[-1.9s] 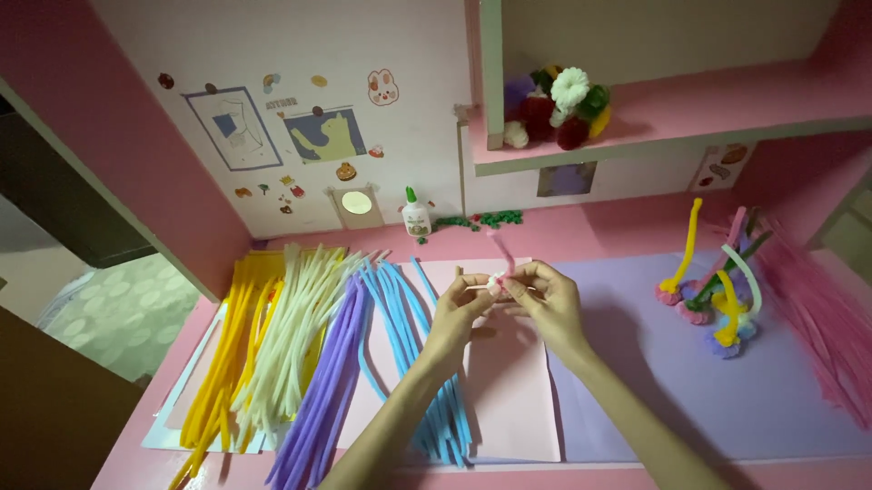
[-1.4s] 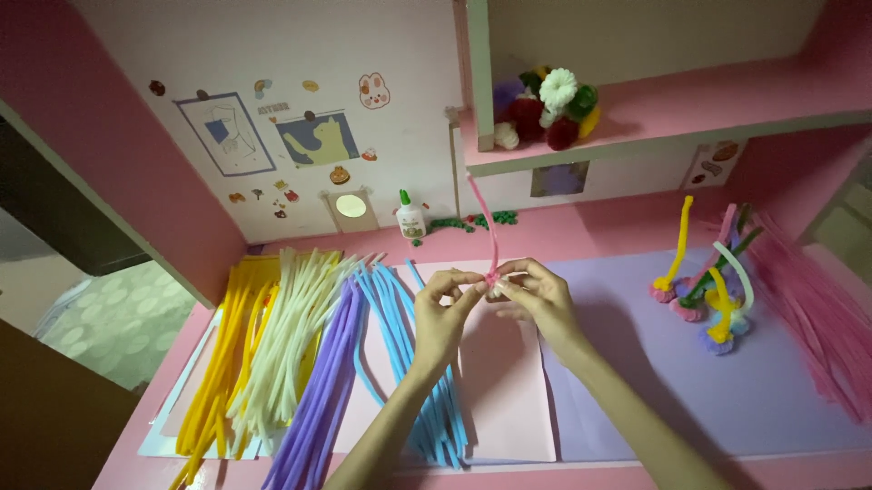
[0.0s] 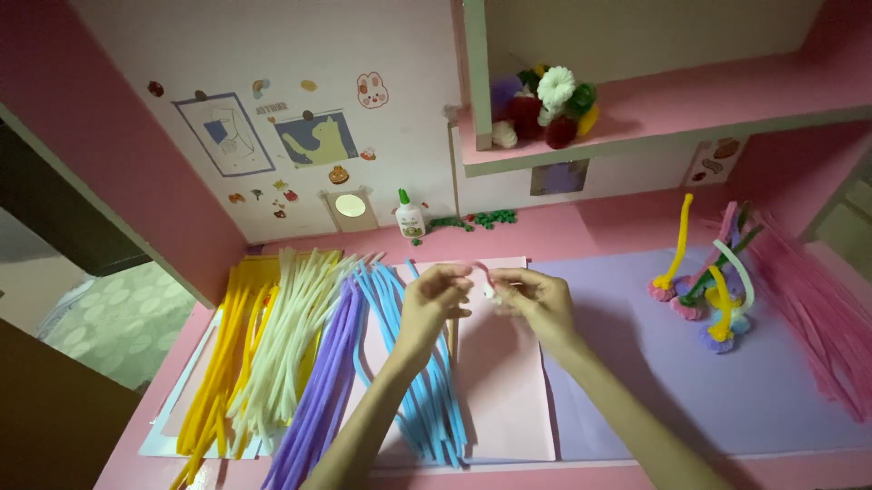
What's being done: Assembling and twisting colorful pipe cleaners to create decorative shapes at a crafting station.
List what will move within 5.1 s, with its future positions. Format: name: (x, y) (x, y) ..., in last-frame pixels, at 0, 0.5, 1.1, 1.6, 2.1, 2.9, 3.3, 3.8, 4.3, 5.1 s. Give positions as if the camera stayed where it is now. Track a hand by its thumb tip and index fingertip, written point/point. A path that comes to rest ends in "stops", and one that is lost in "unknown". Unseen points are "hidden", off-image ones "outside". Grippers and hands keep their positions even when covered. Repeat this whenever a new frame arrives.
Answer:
left hand: (472, 281)/(471, 274) (482, 293)/(488, 302) (485, 286)/(486, 285) (489, 294)/(490, 290) (477, 301)/(474, 297) (474, 299)/(475, 297) (468, 304)/(466, 306) (469, 307)/(465, 308) (462, 302)/(467, 311) (471, 299)/(474, 304)
right hand: (493, 282)/(489, 273) (489, 284)/(493, 266) (489, 282)/(488, 272) (491, 283)/(495, 267) (484, 296)/(486, 288) (483, 300)/(483, 284) (480, 305)/(479, 294) (486, 290)/(478, 293) (482, 299)/(478, 286) (492, 286)/(486, 281)

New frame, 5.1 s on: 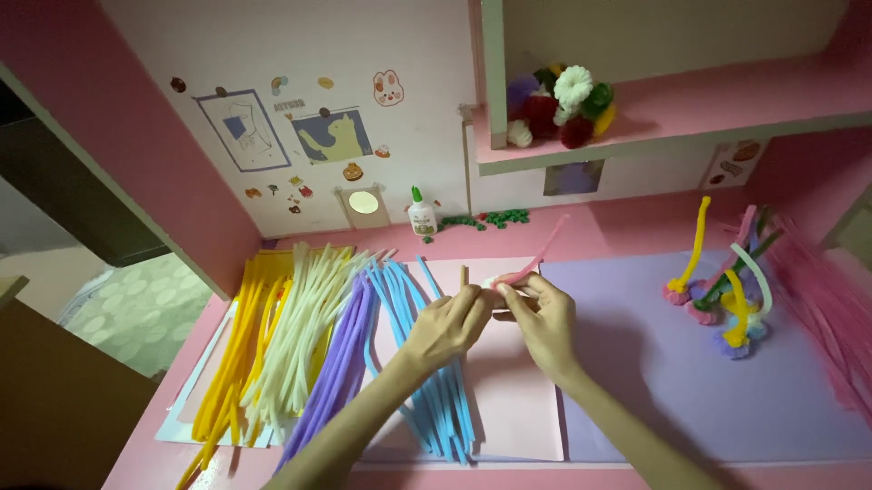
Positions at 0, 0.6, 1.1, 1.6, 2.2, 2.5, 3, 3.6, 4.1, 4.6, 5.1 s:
white pipe cleaner flower with pink stem: (503, 282) (520, 269) (515, 269) (509, 270) (496, 281) (489, 287) (495, 321) (482, 297) (481, 299) (471, 310) (486, 302)
left hand: (481, 299)/(484, 304) (492, 274)/(496, 285) (501, 281)/(504, 282) (501, 284)/(499, 276) (493, 282)/(491, 287) (487, 292)/(486, 295) (475, 323)/(483, 321) (477, 294)/(483, 302) (477, 305)/(472, 315) (458, 313)/(463, 289) (489, 297)/(486, 298)
right hand: (502, 286)/(496, 281) (521, 270)/(518, 264) (519, 273)/(510, 267) (508, 279)/(516, 263) (501, 286)/(497, 264) (500, 296)/(492, 275) (496, 313)/(483, 320) (494, 301)/(486, 292) (481, 305)/(480, 290) (482, 321)/(474, 300) (495, 297)/(494, 277)

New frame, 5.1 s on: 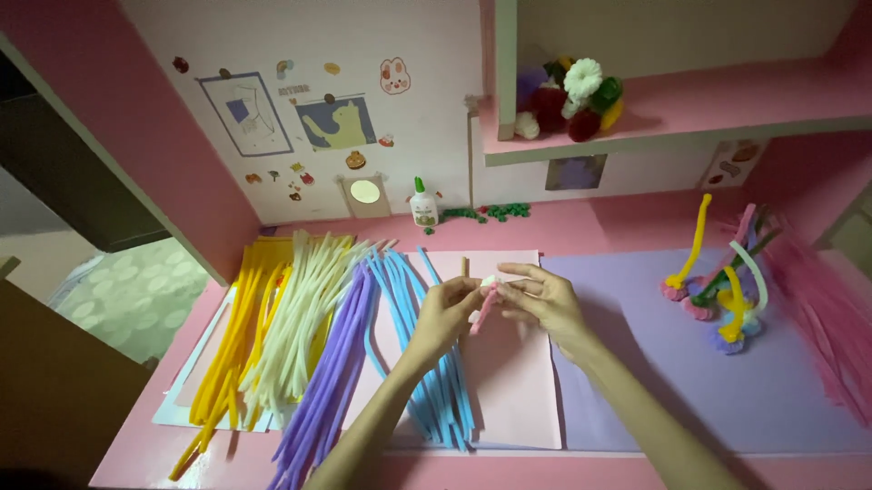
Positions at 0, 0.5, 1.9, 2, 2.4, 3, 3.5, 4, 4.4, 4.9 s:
right hand: (499, 288)/(498, 268) (499, 293)/(494, 283) (497, 301)/(488, 285) (495, 300)/(489, 290) (493, 298)/(487, 292) (495, 291)/(487, 289) (500, 287)/(492, 286) (490, 306)/(489, 290) (496, 296)/(495, 293) (492, 303)/(485, 304)

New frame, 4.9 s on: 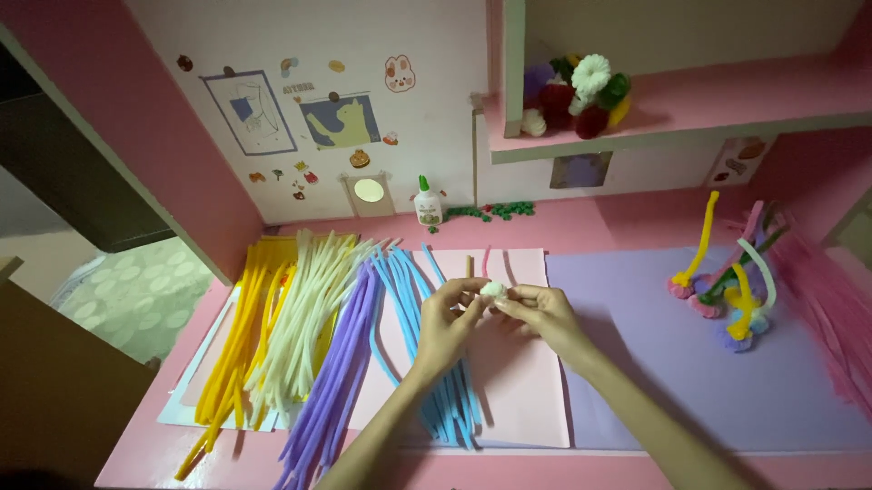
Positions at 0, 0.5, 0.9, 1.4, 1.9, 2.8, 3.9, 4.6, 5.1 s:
white pipe cleaner flower with pink stem: (492, 287) (498, 291) (489, 293) (490, 293) (513, 291) (528, 281) (482, 298) (509, 324) (520, 337)
left hand: (487, 297)/(488, 282) (466, 280)/(474, 282) (493, 297)/(495, 306) (493, 295)/(492, 293) (499, 300)/(496, 300) (524, 334)/(514, 336) (458, 272)/(470, 285) (496, 306)/(496, 295) (502, 307)/(499, 314)
right hand: (497, 302)/(491, 303) (513, 288)/(495, 286) (502, 301)/(496, 281) (500, 295)/(494, 288) (514, 289)/(523, 272) (532, 287)/(546, 259) (488, 316)/(483, 293) (501, 295)/(495, 308) (497, 313)/(495, 319)

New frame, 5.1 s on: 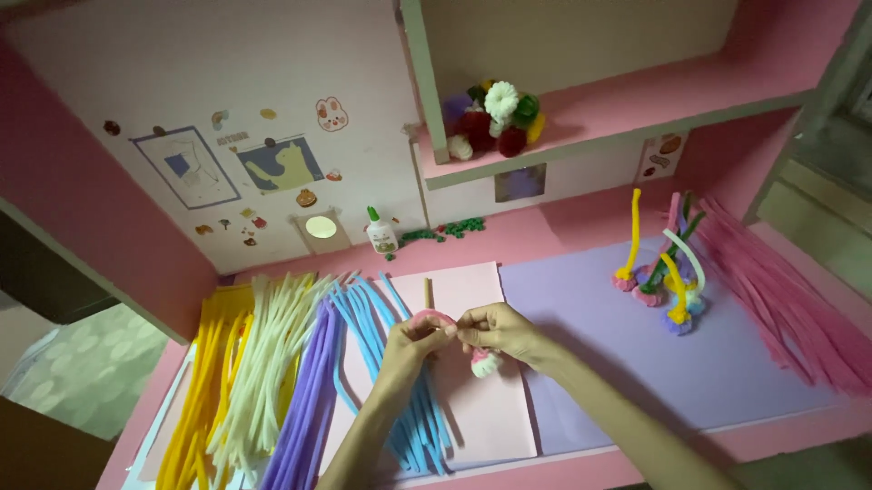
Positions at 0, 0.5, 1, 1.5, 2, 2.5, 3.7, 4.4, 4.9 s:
white pipe cleaner flower with pink stem: (478, 354) (482, 330) (618, 310) (731, 339) (736, 330) (744, 341) (711, 317) stops
pink pipe cleaner flower with green stem: (650, 283) (650, 283) (650, 283) (650, 283) (650, 283) (650, 283) (650, 283) (659, 270) (661, 262)
left hand: (456, 328)/(453, 335) (479, 337)/(482, 328) (623, 341)/(622, 310) (685, 363)/(695, 363) (683, 366)/(691, 372) (754, 280)/(750, 295) (630, 283)/(636, 279) (662, 320)/(661, 304) (652, 286)/(651, 280)
right hand: (454, 334)/(454, 339) (477, 302)/(479, 315) (631, 300)/(631, 293) (744, 330)/(742, 318) (716, 350)/(751, 338) (728, 359)/(743, 349) (726, 330)/(740, 304) (721, 265)/(705, 248) (706, 236)/(690, 237)

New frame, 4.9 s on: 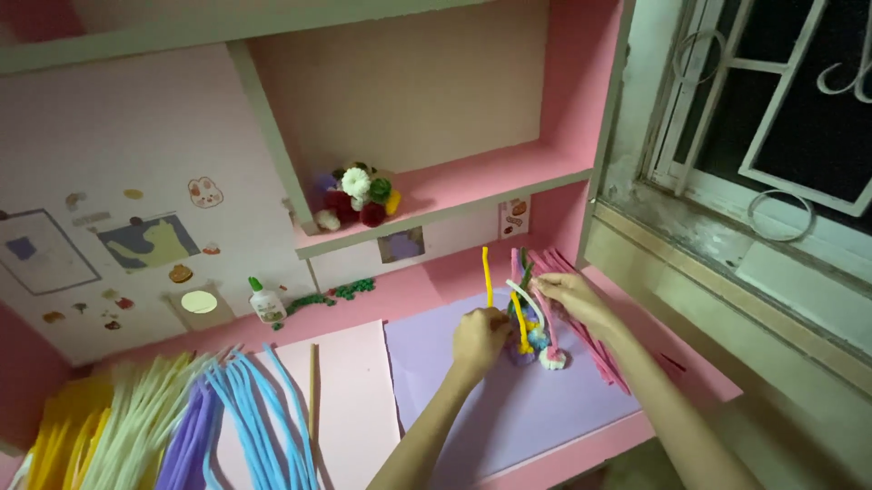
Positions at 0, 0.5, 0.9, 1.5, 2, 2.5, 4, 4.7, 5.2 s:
pink pipe cleaner flower with green stem: (515, 306) (507, 310) (495, 302) (497, 303) (505, 308) (501, 321) (495, 331) stops
bunch of blue pipe cleaners: (262, 419) (262, 419) (262, 419) (262, 419) (262, 419) (262, 419) (220, 466) (205, 484) (205, 484)
bunch of purple pipe cleaners: (188, 438) (188, 438) (188, 438) (188, 438) (188, 438) (188, 438) (188, 438) outside outside
left hand: (510, 328)/(509, 323) (511, 331)/(506, 331) (505, 324)/(502, 324) (506, 328)/(501, 325) (507, 331)/(502, 326) (490, 334)/(486, 330) (212, 456)/(227, 438) (158, 471)/(148, 481) (177, 424)/(189, 436)
right hand: (538, 283)/(530, 284) (492, 276)/(490, 277) (491, 281)/(490, 289) (510, 304)/(503, 286) (515, 275)/(512, 276) (541, 276)/(540, 274) (256, 465)/(236, 436) (245, 454)/(241, 447) (199, 409)/(197, 415)

